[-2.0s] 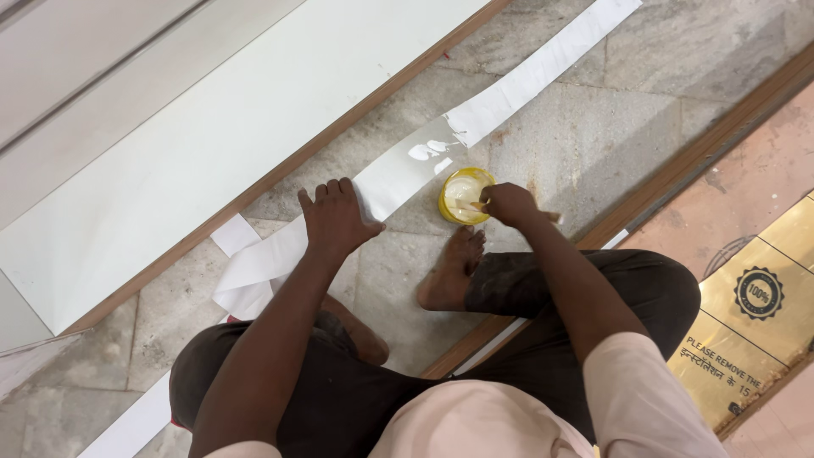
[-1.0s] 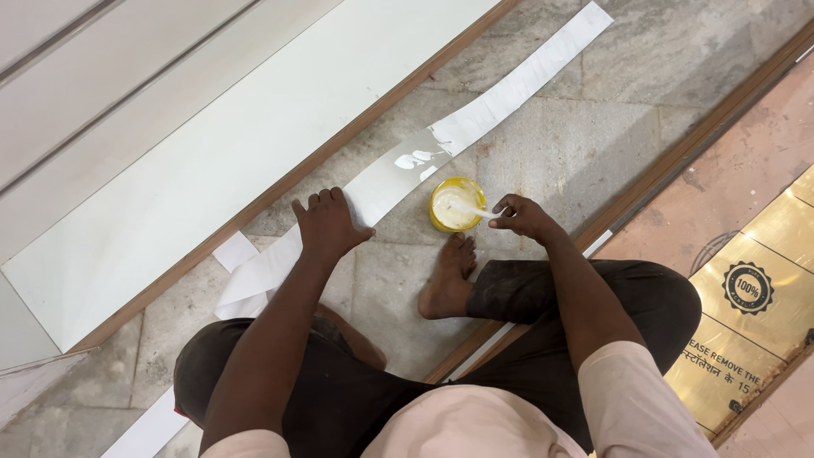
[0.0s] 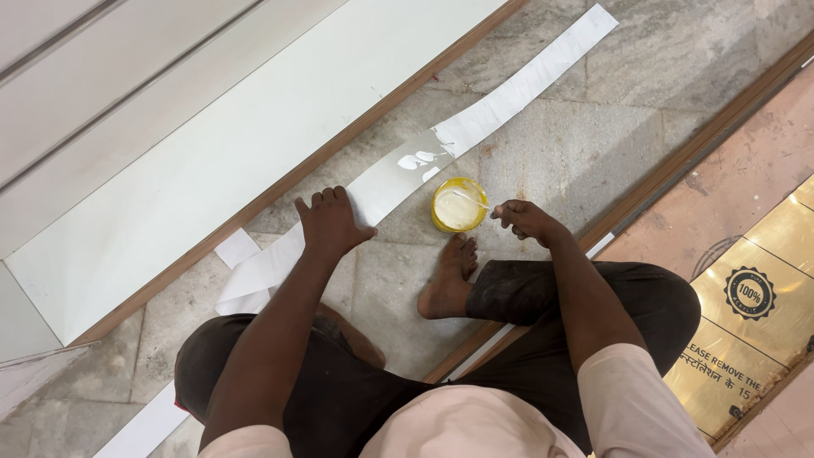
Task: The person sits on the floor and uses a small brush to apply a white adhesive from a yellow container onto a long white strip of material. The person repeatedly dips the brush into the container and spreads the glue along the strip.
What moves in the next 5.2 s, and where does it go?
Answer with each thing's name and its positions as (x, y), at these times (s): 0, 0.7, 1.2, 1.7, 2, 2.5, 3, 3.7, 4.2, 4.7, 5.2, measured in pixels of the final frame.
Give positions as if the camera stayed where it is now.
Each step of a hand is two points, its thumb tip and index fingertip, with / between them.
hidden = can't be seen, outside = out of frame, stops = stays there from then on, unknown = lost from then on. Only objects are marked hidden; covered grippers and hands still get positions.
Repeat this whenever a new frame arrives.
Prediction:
long white strip: (388, 183) (388, 184) (389, 181) (387, 183) (387, 187) (389, 183) (388, 183) (423, 195) (409, 196) (402, 191) (409, 180)
flat glue spreader stick: (496, 210) (500, 219) (499, 204) (471, 214) (455, 216) (467, 200) (451, 214) (498, 196) (478, 214) (459, 205) (488, 160)
left hand: (373, 235)/(336, 198) (372, 236)/(337, 196) (372, 235)/(338, 195) (376, 231)/(342, 193) (377, 232)/(344, 192) (379, 229)/(346, 189) (380, 230)/(346, 186) (410, 223)/(376, 179) (394, 246)/(358, 196) (394, 233)/(360, 194) (391, 233)/(358, 192)
right hand: (496, 209)/(496, 221) (496, 214)/(496, 227) (494, 190)/(486, 208) (446, 200)/(439, 185) (437, 222)/(435, 206) (461, 205)/(463, 194) (457, 216)/(460, 214) (497, 192)/(494, 183) (486, 198)/(484, 187) (457, 208)/(451, 196) (491, 168)/(491, 157)

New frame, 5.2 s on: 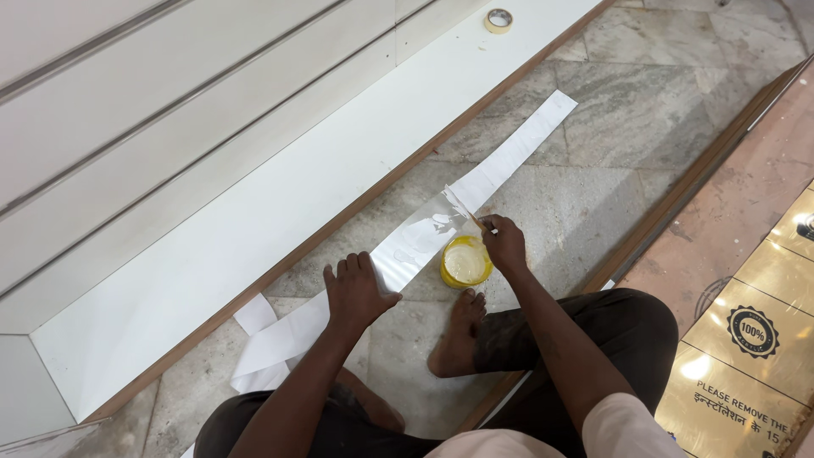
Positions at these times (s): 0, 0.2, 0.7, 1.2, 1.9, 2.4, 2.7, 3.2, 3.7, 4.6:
long white strip: (412, 247) (413, 245) (409, 248) (407, 251) (408, 248) (407, 248) (406, 247) (402, 247) (401, 246) (396, 249)
flat glue spreader stick: (481, 224) (480, 221) (458, 228) (469, 249) (481, 225) (497, 226) (485, 231) (472, 254) (470, 242) (436, 271)
right hand: (484, 232)/(483, 221) (484, 228)/(483, 219) (464, 233)/(457, 225) (465, 252)/(461, 241) (479, 232)/(480, 222) (503, 233)/(499, 226) (484, 234)/(481, 224) (466, 260)/(460, 251) (471, 247)/(466, 231) (443, 282)/(432, 267)

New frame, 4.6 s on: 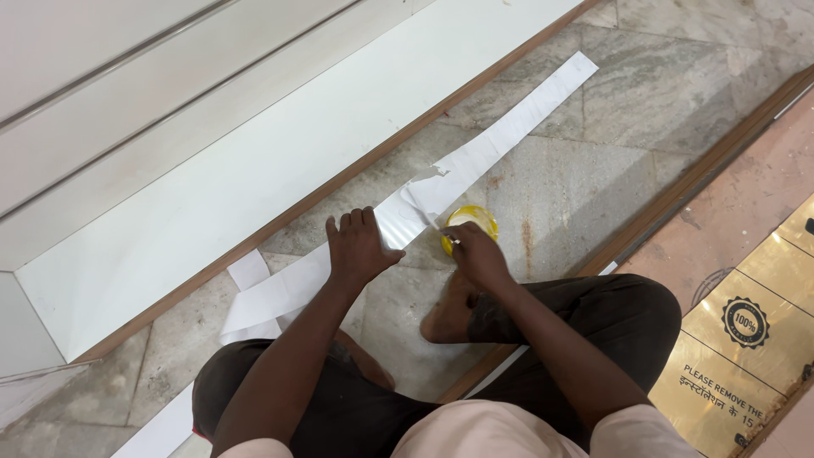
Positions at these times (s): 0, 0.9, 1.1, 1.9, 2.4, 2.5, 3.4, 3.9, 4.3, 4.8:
flat glue spreader stick: (449, 237) (453, 208) (464, 209) (486, 208) (485, 199) (488, 207) (483, 216) (452, 220) (476, 213) (486, 209)
right hand: (455, 248)/(445, 232) (459, 214)/(449, 203) (460, 214)/(448, 200) (487, 210)/(480, 196) (485, 205)/(480, 189) (486, 211)/(481, 196) (483, 216)/(471, 204) (447, 224)/(432, 211) (475, 218)/(467, 203) (485, 212)/(474, 199)

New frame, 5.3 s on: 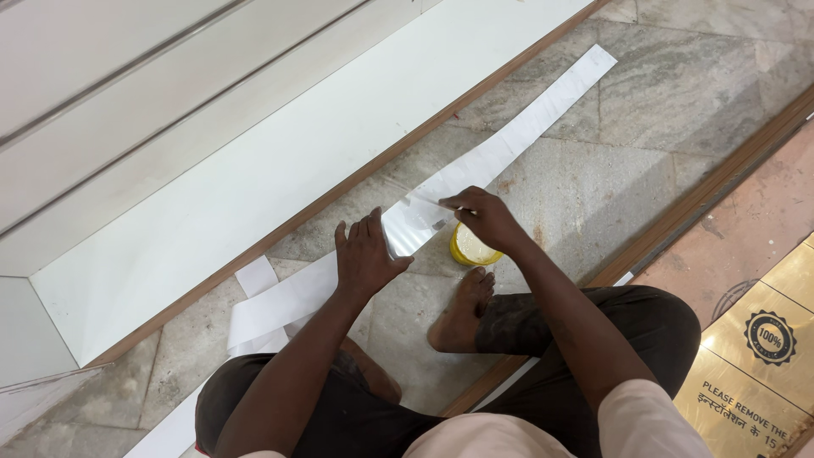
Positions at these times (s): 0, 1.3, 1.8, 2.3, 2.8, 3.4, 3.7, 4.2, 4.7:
long white strip: (416, 216) (417, 217) (419, 210) (421, 209) (422, 207) (440, 193) (451, 183) (442, 180) (444, 184)
flat glue spreader stick: (463, 210) (450, 203) (484, 208) (505, 207) (482, 202) (525, 213) (555, 217) (557, 221) (509, 227)
left hand: (410, 261)/(374, 208) (410, 260)/(375, 206) (409, 257)/(374, 204) (410, 257)/(373, 204) (410, 257)/(375, 205) (422, 245)/(387, 194) (428, 237)/(394, 187) (425, 233)/(395, 180) (428, 236)/(399, 181)
right hand: (457, 214)/(445, 201) (457, 211)/(452, 193) (488, 214)/(479, 199) (498, 211)/(494, 192) (483, 209)/(475, 193) (524, 221)/(525, 201) (546, 227)/(560, 204) (547, 224)/(542, 219) (490, 232)/(491, 232)

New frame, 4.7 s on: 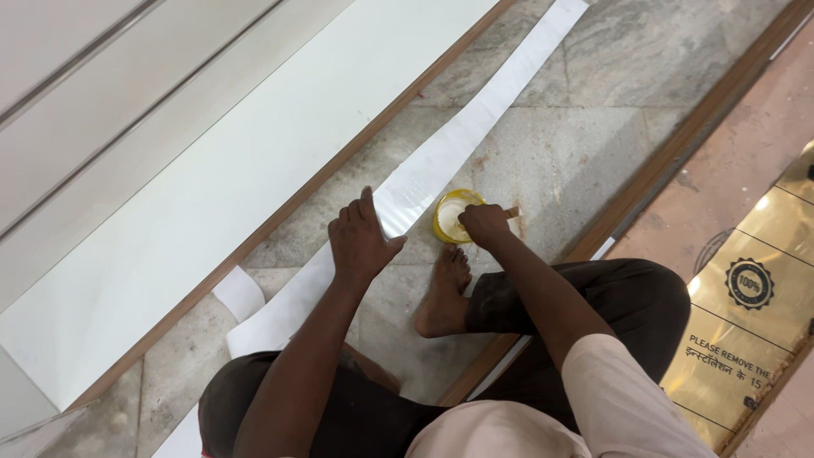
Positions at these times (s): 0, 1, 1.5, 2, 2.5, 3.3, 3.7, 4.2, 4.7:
flat glue spreader stick: (486, 218) (504, 230) (496, 229) (498, 227) (495, 221) (473, 207) (482, 229) (494, 215) (462, 206)
right hand: (468, 225)/(469, 224) (508, 230)/(503, 229) (500, 228)/(497, 232) (500, 222)/(492, 233) (491, 211)/(484, 224) (472, 210)/(466, 198) (469, 241)/(460, 220) (493, 217)/(482, 201) (459, 210)/(449, 195)

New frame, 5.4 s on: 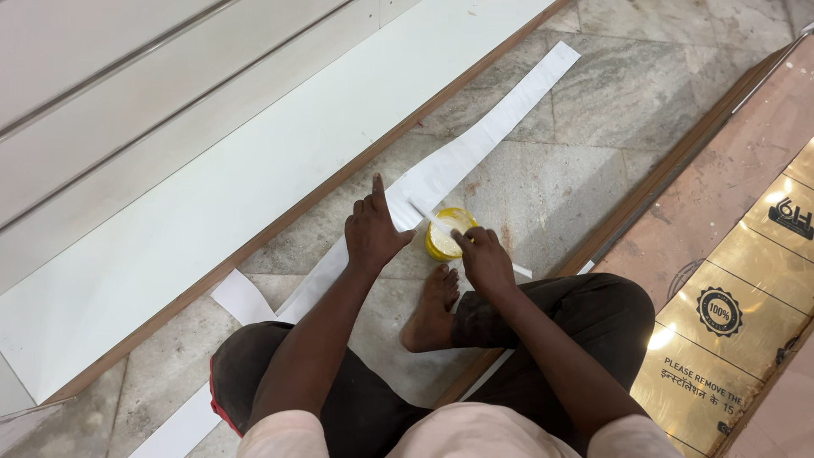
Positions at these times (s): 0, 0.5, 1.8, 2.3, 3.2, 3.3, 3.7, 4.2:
long white strip: (418, 190) (420, 188) (424, 183) (427, 182) (406, 200) (397, 215) (385, 230) (412, 207)
flat glue spreader stick: (468, 240) (461, 233) (480, 214) (460, 221) (464, 210) (470, 208) (489, 201) (494, 199)
left hand: (412, 234)/(374, 174) (413, 234)/(375, 174) (419, 228)/(379, 168) (421, 225)/(383, 164) (402, 229)/(356, 190) (382, 245)/(344, 209) (263, 315)/(250, 309) (394, 272)/(355, 213)
right hand: (467, 252)/(455, 232) (464, 240)/(455, 223) (475, 221)/(473, 199) (435, 215)/(443, 218) (438, 204)/(455, 206) (443, 201)/(461, 202) (464, 191)/(479, 191) (470, 187)/(484, 188)

